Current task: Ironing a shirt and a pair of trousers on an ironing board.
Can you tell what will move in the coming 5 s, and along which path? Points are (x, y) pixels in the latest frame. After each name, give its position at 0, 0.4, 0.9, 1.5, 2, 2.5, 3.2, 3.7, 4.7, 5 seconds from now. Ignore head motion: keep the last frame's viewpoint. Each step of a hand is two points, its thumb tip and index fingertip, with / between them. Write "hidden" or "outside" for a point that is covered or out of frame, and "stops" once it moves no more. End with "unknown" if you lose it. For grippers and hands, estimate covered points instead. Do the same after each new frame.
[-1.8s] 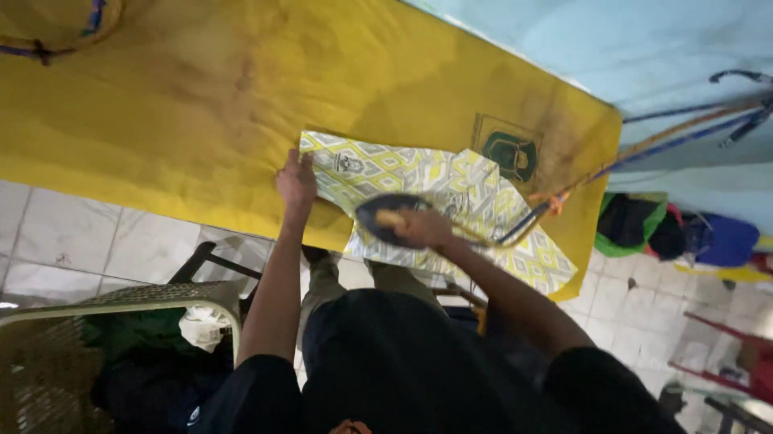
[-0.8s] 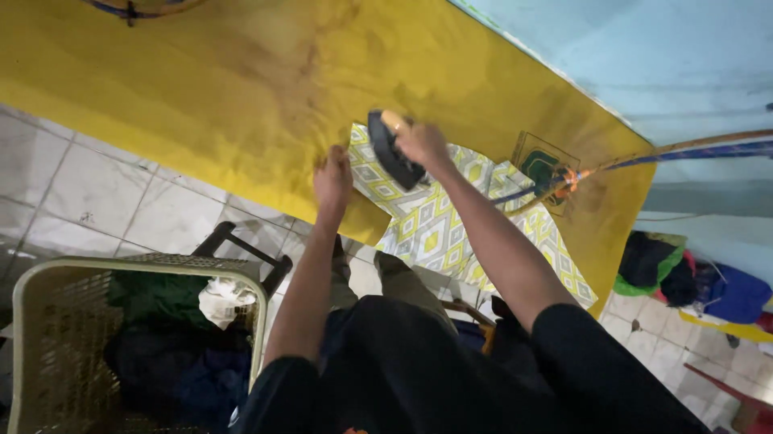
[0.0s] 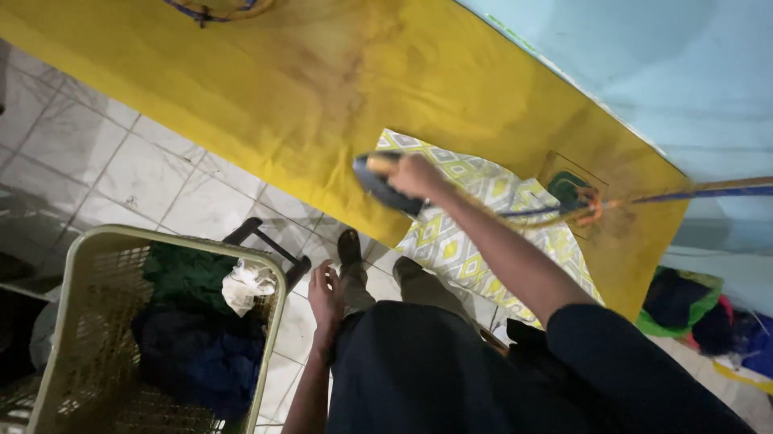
yellow and grey patterned shirt: (483, 235) (483, 235) (483, 235) (481, 217) (500, 205) (481, 150) (579, 102) (552, 145) (477, 230) (497, 235)
black steam iron with wooden handle: (386, 181) (463, 213) (511, 194) (601, 189) (619, 221) stops
left hand: (336, 273)/(333, 262) (356, 246)/(360, 238) (399, 218)/(404, 214) (425, 142)/(431, 111) (396, 138)/(383, 132) (355, 200)/(330, 204) outside (355, 139)/(341, 136) (427, 263)/(432, 242) (462, 269)/(471, 245)
right hand: (390, 180)/(397, 184) (462, 216)/(469, 217) (502, 198)/(510, 199) (576, 223)/(599, 199) (636, 184)/(641, 177) (487, 202)/(496, 191) (728, 181)/(725, 171) (659, 259)/(676, 245) (450, 278)/(451, 266) (566, 314)/(580, 306)

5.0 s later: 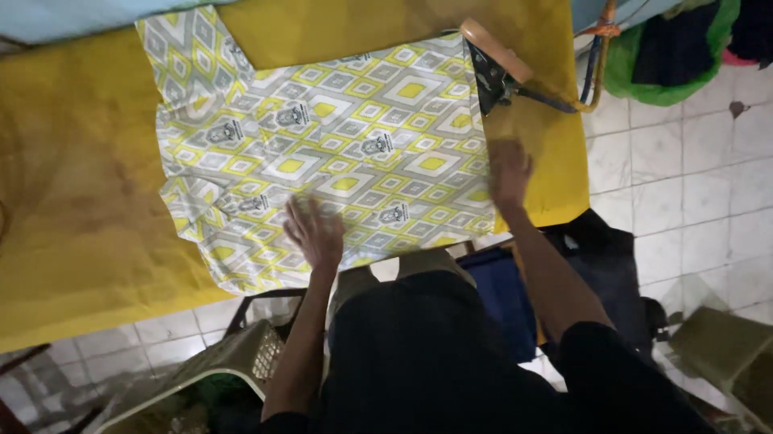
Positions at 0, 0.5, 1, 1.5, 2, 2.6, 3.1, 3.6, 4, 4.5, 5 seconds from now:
yellow and grey patterned shirt: (332, 163) (360, 179) (316, 184) (307, 177) (322, 188) (327, 160) (311, 131) (327, 110) (339, 87) (335, 98) (331, 85)
black steam iron with wooden handle: (493, 72) (525, 92) (407, 169) (302, 207) (508, 174) (353, 234) (497, 162) (490, 151) (490, 149) (497, 150) (499, 151)
left hand: (337, 216)/(314, 195) (292, 230)/(269, 228) (231, 240)/(223, 246) (224, 241)/(223, 246) (214, 247)/(211, 256) (215, 240)/(213, 247) (258, 175)/(241, 168) (411, 52)/(398, 57) (445, 36)/(445, 6) (441, 8)/(436, 2) (466, 83)/(463, 46)
right hand: (487, 158)/(491, 140) (519, 90)/(527, 80) (369, 189)/(371, 177) (261, 220)/(271, 207) (509, 177)/(512, 166) (342, 265)/(344, 255) (498, 153)/(511, 162) (497, 127)/(513, 122) (497, 117)/(514, 112) (503, 119)/(519, 117) (501, 118)/(522, 118)

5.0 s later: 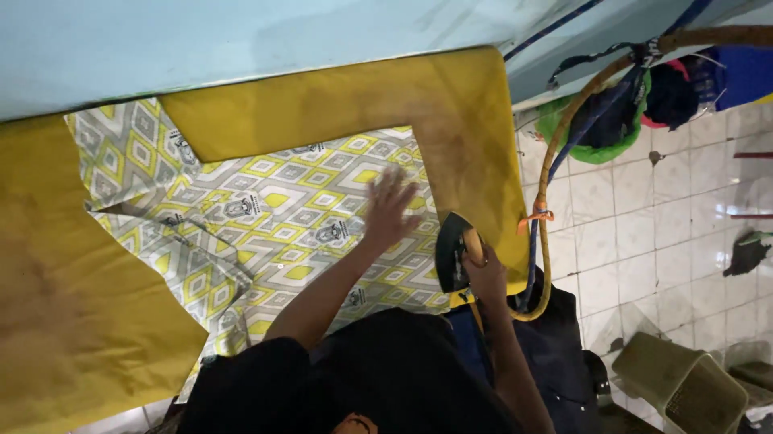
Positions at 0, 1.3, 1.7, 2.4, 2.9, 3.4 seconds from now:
yellow and grey patterned shirt: (278, 229) (262, 267) (242, 264) (250, 295) (222, 283) (243, 308)
black steam iron with wooden handle: (458, 252) (183, 170) (333, 179) (247, 189) (403, 158) (237, 223)
left hand: (424, 219)/(419, 184) (233, 312)/(178, 302) (133, 344)/(113, 344) (185, 331)/(147, 323) (46, 362)/(43, 366) (103, 336)/(74, 341)
right hand: (460, 253)/(480, 245) (132, 234)/(161, 219) (285, 217)/(306, 203) (184, 242)/(204, 228) (371, 183)/(382, 192) (149, 293)/(173, 284)

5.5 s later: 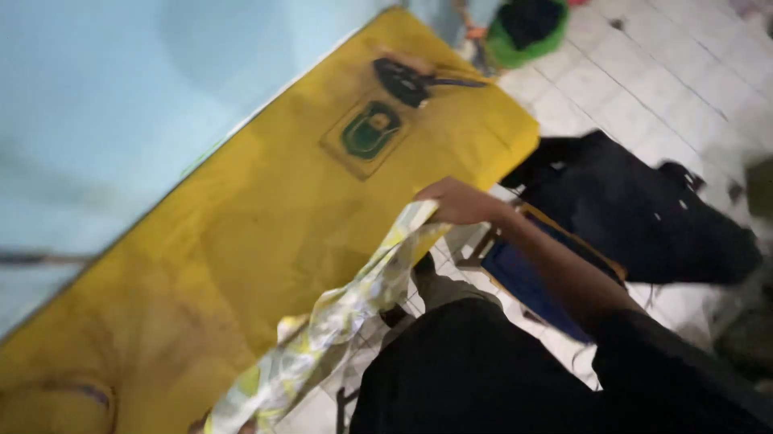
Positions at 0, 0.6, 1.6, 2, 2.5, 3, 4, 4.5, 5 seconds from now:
yellow and grey patterned shirt: (332, 319) (600, 221) (701, 119) (635, 165) stops
navy blue trousers: outside outside outside outside outside outside (452, 424) (422, 287) (506, 355)
right hand: (426, 221)/(415, 203) (767, 290)/(772, 275) outside (626, 187)/(623, 181) (584, 203)/(570, 204) (584, 234)/(580, 238) (503, 432)/outside unknown

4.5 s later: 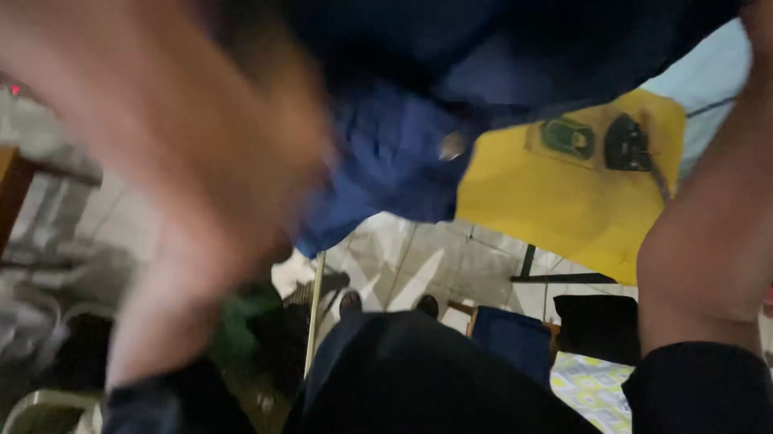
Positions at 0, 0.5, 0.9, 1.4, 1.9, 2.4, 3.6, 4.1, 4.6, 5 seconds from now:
navy blue trousers: (423, 108) (454, 177) (414, 131) (469, 133) (569, 232) (509, 241) hidden hidden outside (466, 132)
left hand: (371, 123)/(368, 40) (528, 196)/(536, 157) (400, 48)/(403, 53) (463, 62)/(471, 64) (458, 289)/(410, 275) (516, 223)/(525, 207) unknown

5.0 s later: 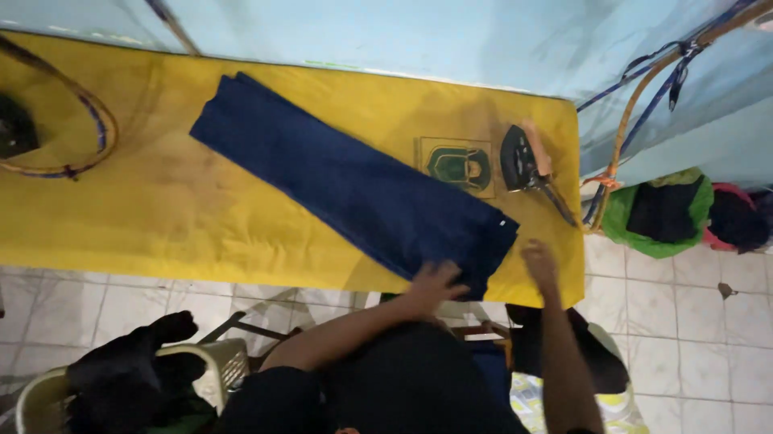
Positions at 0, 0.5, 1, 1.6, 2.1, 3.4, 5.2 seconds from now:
black steam iron with wooden handle: (523, 157) (523, 157) (523, 157) (523, 157) (523, 157) (533, 137) (344, 146)
navy blue trousers: (362, 187) (391, 216) (408, 221) (395, 213) (394, 214) (423, 205) (423, 205)
left hand: (452, 294)/(469, 289) (447, 305)/(459, 289) (333, 174)/(326, 151) (300, 127)/(298, 120) (296, 174)/(292, 149) (358, 174)/(339, 154) (324, 205)/(318, 184)
right hand: (538, 245)/(531, 236) (535, 250)/(551, 241) (479, 234)/(497, 223) (397, 163)/(401, 164) (400, 214)/(406, 198) (547, 145)/(567, 140) (358, 176)/(364, 169)

